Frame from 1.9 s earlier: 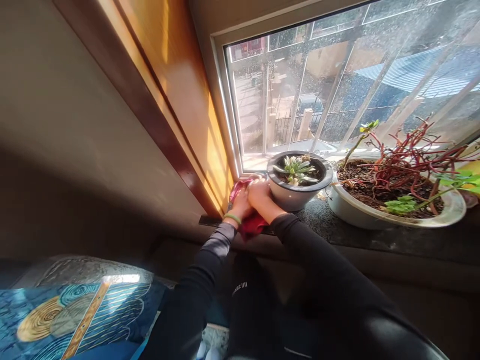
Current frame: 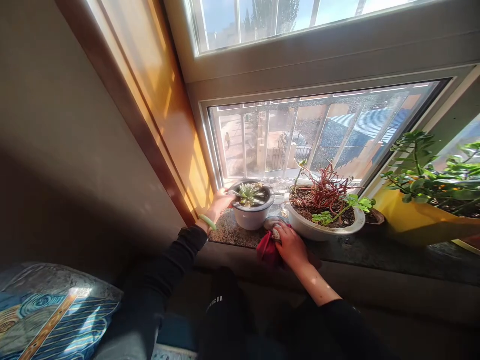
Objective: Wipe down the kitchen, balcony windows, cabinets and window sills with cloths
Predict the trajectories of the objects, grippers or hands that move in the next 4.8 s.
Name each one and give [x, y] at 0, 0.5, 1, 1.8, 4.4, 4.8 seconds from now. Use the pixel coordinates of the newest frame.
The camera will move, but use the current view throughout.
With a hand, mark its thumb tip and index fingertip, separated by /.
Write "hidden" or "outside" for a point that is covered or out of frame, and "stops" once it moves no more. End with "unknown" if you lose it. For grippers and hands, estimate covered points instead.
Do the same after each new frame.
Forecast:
magenta cloth: [269, 249] [270, 233] [275, 226] stops
gray-white cloth with blue trim: [275, 232] [260, 207] [249, 185] [229, 186] [221, 186] [215, 191]
small gray pot with succulent: [252, 204] [234, 212] [234, 211] [233, 212] [232, 206] [230, 209]
left hand: [237, 197]/[233, 190] [217, 202]/[217, 196] [211, 199]/[213, 194] [210, 203]/[211, 195] [223, 183]/[220, 185] [211, 195]/[216, 195]
right hand: [279, 239]/[272, 228] [261, 209]/[259, 203] [253, 191]/[246, 189] [232, 185]/[227, 187] [239, 213]/[245, 197] [236, 217]/[246, 197]

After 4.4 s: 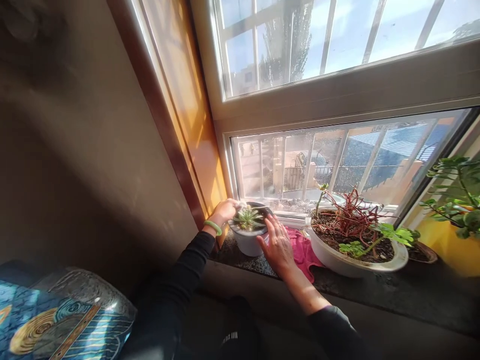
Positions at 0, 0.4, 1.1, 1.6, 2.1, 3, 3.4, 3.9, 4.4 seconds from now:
gray-white cloth with blue trim: [240, 206] [234, 211] [230, 227] [267, 245] [268, 233] [272, 233] [271, 222] [273, 216] [254, 203]
left hand: [242, 203]/[239, 205] [230, 214]/[235, 215] [224, 235]/[230, 235] [264, 254]/[272, 249] [256, 250]/[259, 232] [234, 238]/[234, 222] [237, 239]/[238, 223] [238, 228]/[226, 216] [237, 226]/[234, 214]
right hand: [258, 236]/[264, 219] [254, 239]/[265, 219] [250, 238]/[265, 219] [269, 243]/[273, 224] [266, 242]/[264, 230] [271, 246]/[265, 235] [279, 232]/[267, 222] [281, 221]/[269, 214] [261, 206]/[253, 202]

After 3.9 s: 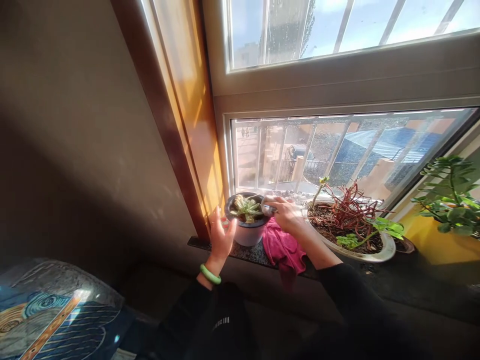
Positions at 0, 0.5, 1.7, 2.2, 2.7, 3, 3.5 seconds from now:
gray-white cloth with blue trim: [269, 206] [250, 192] [269, 205] [280, 204] [279, 216] [276, 237] [274, 236]
small gray pot with succulent: [248, 218] [248, 217] [244, 228] [244, 227] [243, 226] stops
dried leaf bits: hidden hidden hidden hidden hidden [235, 193] [269, 192]
left hand: [233, 218]/[221, 204] [232, 215]/[229, 203] [239, 207]/[245, 208] [234, 204]/[234, 199] [236, 204]/[243, 204] [229, 192]/[238, 190] [262, 192]/[270, 188]
right hand: [277, 211]/[264, 204] [257, 195]/[248, 191] [269, 207]/[267, 203] [277, 201]/[279, 199] [279, 216]/[277, 209] [278, 236]/[274, 225] [277, 243]/[273, 227]

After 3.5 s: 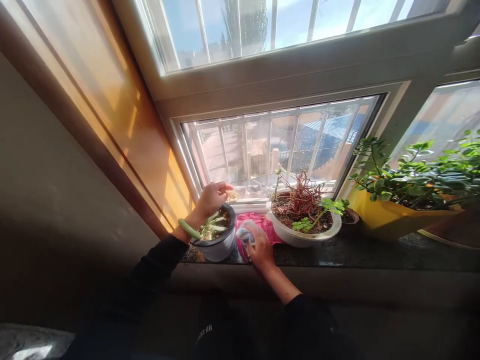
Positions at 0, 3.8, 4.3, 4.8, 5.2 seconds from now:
dried leaf bits: [232, 194] [248, 243] [242, 246] [237, 249] [231, 252]
left hand: [225, 195]/[233, 190] [237, 239]/[238, 235] [226, 210]/[219, 201] unknown
right hand: [250, 241]/[244, 226] [243, 230]/[243, 228] [223, 206]/[216, 203] [218, 199]/[218, 188] [247, 235]/[246, 221]

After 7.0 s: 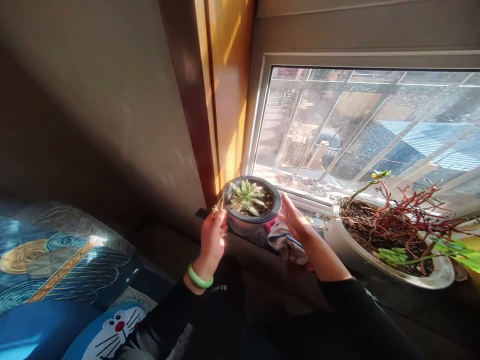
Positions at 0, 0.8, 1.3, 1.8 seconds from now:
small gray pot with succulent: [251, 205] [275, 210] [226, 247] [171, 292]
dried leaf bits: [219, 204] [223, 194] [207, 213] [162, 246]
left hand: [228, 211]/[224, 212] [228, 202]/[222, 205] [215, 217]/[214, 217] [162, 258]/[163, 246]

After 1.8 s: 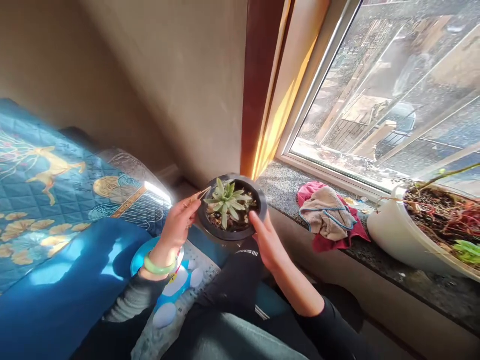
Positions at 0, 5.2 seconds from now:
left hand: [204, 201]/[203, 194] [383, 178]/[362, 181]
right hand: [251, 209]/[254, 195] outside

